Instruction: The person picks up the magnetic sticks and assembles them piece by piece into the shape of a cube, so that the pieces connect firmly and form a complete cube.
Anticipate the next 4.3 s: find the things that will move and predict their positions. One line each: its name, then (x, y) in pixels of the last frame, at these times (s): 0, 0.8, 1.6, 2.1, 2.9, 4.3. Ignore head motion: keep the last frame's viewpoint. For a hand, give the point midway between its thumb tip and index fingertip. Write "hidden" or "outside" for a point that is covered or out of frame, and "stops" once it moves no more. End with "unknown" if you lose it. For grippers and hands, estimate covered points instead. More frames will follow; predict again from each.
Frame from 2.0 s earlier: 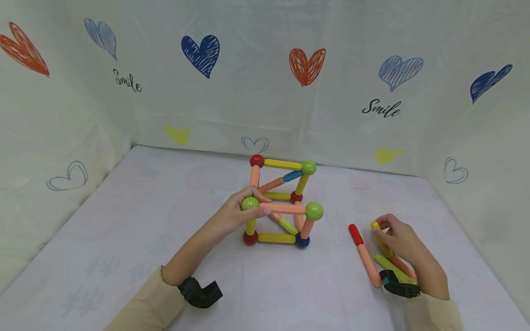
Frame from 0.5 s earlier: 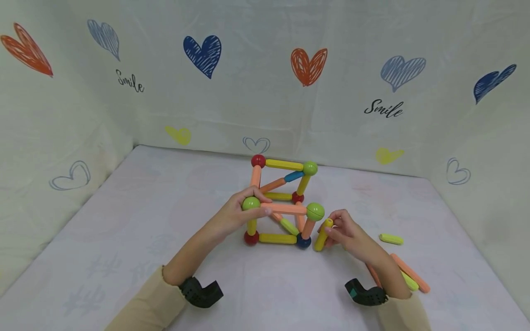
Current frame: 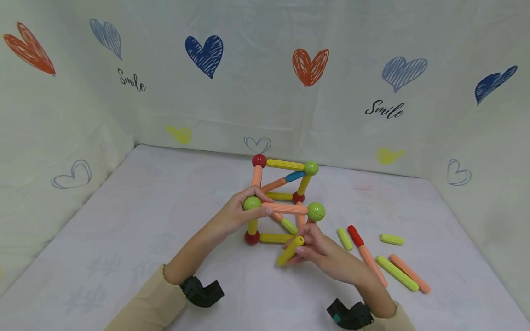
long yellow magnetic stick: (290, 251) (274, 228) stops
short lime magnetic stick: (344, 239) (344, 239) (344, 238) (344, 238) (336, 239) (305, 224)
right hand: (295, 246) (276, 221) (336, 238) (346, 247) (332, 245) (299, 232)

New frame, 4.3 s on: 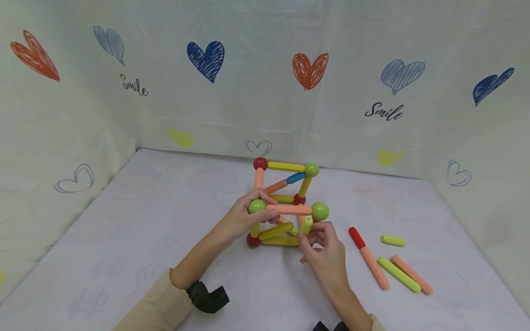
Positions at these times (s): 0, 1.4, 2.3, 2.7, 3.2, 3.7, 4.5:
long yellow magnetic stick: (276, 231) (276, 231) (276, 231) (276, 231) (276, 231) (276, 231) (259, 223)
short lime magnetic stick: (306, 225) (301, 223) (302, 223) (302, 221) (302, 222) (302, 222) (274, 227)
left hand: (273, 210) (273, 210) (275, 210) (275, 210) (257, 206) (253, 241) (244, 217)
right hand: (300, 234) (299, 230) (295, 230) (297, 229) (312, 244) (306, 245) (280, 265)

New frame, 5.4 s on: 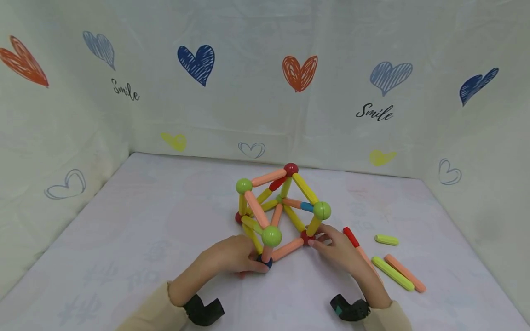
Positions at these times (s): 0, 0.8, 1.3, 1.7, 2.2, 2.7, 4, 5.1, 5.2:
magnetic stick cube frame: (280, 213) (288, 201) (289, 201) (284, 199) stops
long lime magnetic stick: (393, 273) (393, 273) (393, 273) (393, 273) (393, 273) (391, 274) (312, 198) (286, 204) (286, 204)
left hand: (253, 274) (252, 237) (252, 237) (245, 236) (240, 193) (257, 197) (254, 204) stops
right hand: (307, 238) (306, 235) (305, 234) (303, 233) (355, 229) (393, 276) (314, 207) (290, 209) (289, 209)

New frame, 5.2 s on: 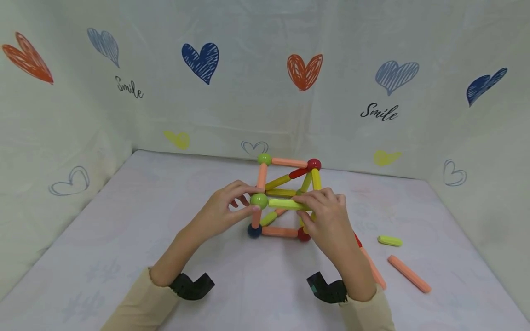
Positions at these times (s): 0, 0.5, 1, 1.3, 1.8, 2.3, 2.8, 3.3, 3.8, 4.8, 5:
short lime magnetic stick: (390, 241) (390, 241) (390, 241) (390, 241) (389, 241) (390, 241) (389, 236) (369, 218) (317, 232) (269, 226) (269, 225)
right hand: (293, 208) (293, 208) (341, 212) (380, 229) (396, 239) (393, 244) (394, 240) (373, 221) (318, 236) (266, 227) (267, 227)

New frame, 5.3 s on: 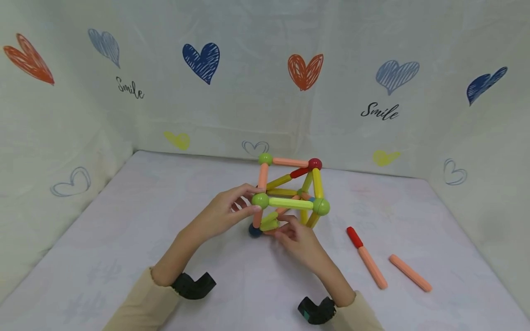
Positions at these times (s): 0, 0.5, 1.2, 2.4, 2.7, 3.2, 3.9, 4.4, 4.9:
long peach magnetic stick: (411, 273) (411, 273) (410, 272) (390, 253) (360, 240) (309, 228) (296, 224) (295, 217) (295, 217)
right hand: (273, 230) (333, 246) (414, 266) (402, 259) (369, 244) (316, 233) (299, 225) stops

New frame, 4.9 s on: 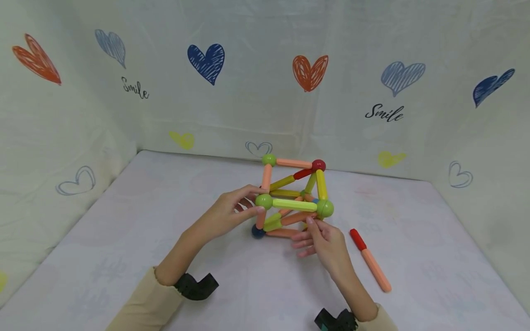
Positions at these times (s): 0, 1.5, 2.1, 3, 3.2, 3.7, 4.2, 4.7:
long peach magnetic stick: (299, 218) (296, 230) stops
long peach magnetic stick: (376, 269) (358, 250) (333, 192) (280, 190) (281, 189) (282, 190) stops
short red magnetic stick: (358, 239) (358, 239) (358, 239) (358, 239) (358, 239) (341, 235) (350, 188) (332, 169)
left hand: (262, 203) (259, 226) (261, 222) (265, 213) stops
right hand: (301, 222) (355, 233) (345, 177) (316, 179) (335, 197) (334, 239) (343, 185) (326, 172)

